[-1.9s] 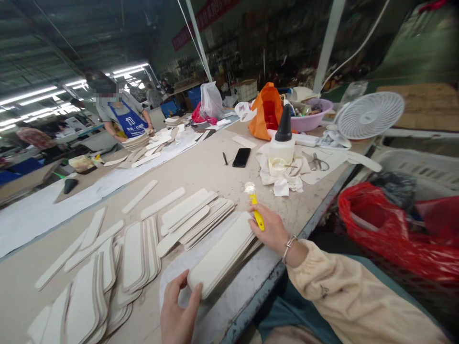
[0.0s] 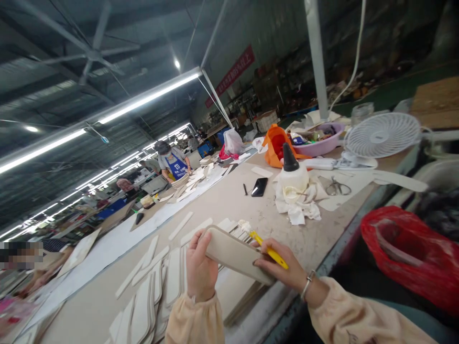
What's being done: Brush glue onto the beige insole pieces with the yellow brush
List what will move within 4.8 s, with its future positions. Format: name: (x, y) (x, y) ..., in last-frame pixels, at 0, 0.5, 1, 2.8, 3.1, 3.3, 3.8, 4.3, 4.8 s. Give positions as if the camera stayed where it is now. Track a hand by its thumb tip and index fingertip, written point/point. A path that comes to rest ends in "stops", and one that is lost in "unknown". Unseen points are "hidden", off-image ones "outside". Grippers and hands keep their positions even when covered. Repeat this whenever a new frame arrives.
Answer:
yellow glue brush: (270, 251) (277, 246) (277, 245) hidden hidden hidden (273, 251) (232, 287) (252, 261)
beige insole piece with white layer: (237, 255) (243, 254) (236, 255) outside outside outside outside stops
left hand: (210, 233)/(207, 231) (218, 235)/(216, 232) (206, 241)/(204, 236) outside outside outside (222, 332)/(205, 294) (228, 319)/(208, 288) (227, 318)/(210, 288)
right hand: (258, 263)/(265, 255) (266, 256)/(272, 251) (265, 256)/(273, 252) unknown

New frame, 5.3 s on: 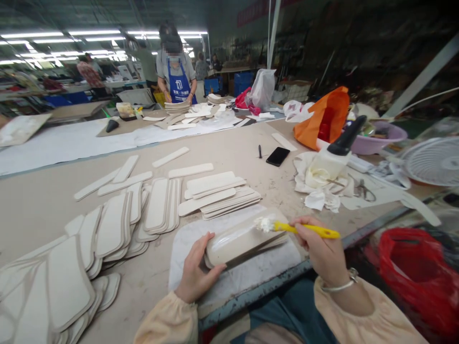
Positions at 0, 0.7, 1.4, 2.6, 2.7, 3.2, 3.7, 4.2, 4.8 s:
yellow glue brush: (298, 228) (293, 226) (252, 275) (258, 250) (247, 257) (313, 229) (297, 247) (290, 254) (343, 235)
left hand: (222, 264)/(211, 233) (221, 262)/(212, 235) (221, 262)/(211, 234) (223, 263)/(210, 234) (222, 263)/(210, 234) (221, 261)/(211, 235) (218, 260)/(210, 236) (218, 260)/(212, 237) (197, 240)/(198, 225)
right hand: (295, 224)/(291, 227) (291, 221)/(288, 227) (253, 280)/(251, 283) (261, 248)/(255, 251) (248, 257)/(243, 260) (314, 228)/(306, 228) (295, 251)/(287, 244) (287, 255)/(279, 256) (339, 235)/(333, 231)

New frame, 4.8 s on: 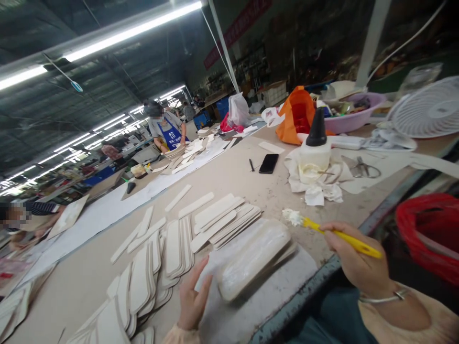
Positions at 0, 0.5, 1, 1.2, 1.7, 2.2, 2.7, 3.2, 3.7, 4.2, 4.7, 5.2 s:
yellow glue brush: (332, 232) (333, 228) (327, 230) (324, 230) (311, 222) (296, 221) (288, 223) (287, 225) (285, 222) (289, 219) (260, 251) (296, 225)
white insole strip: (214, 230) (214, 230) (217, 228) (216, 228) (239, 247) (255, 249) (254, 256) (251, 258) stops
left hand: (208, 274)/(207, 258) (202, 243)/(203, 243) (202, 246)/(200, 243) (199, 245)/(199, 247) (213, 271)/(215, 276) (222, 258)/(227, 260) (209, 294)/(210, 286) (219, 300)/(224, 287) stops
right hand: (328, 233)/(323, 230) (331, 229)/(326, 226) (324, 231)/(319, 228) (322, 232)/(317, 228) (310, 229)/(309, 226) (281, 230)/(298, 228) (275, 233)/(289, 230) (273, 234)/(285, 232) (275, 233)/(282, 231) (279, 229)/(284, 228) (259, 268)/(264, 264) (284, 238)/(288, 234)

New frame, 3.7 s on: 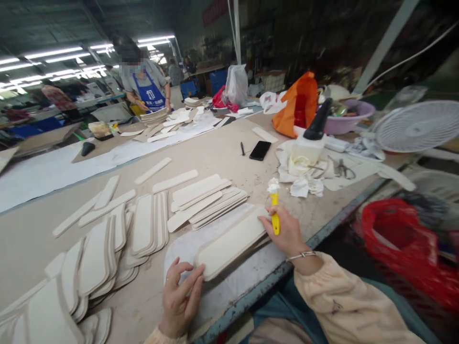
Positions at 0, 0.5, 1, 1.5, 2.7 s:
yellow glue brush: (275, 208) (279, 206) (247, 234) (285, 212) (313, 212)
beige insole piece: (232, 245) (232, 245) (232, 245) (232, 245) (256, 234)
white insole strip: (232, 242) (234, 241) (236, 242) (236, 242) (254, 231)
right hand: (263, 218)/(270, 216) (267, 215)/(273, 214) (244, 251)/(249, 247) (271, 223)/(276, 220) (295, 235)/(309, 224)

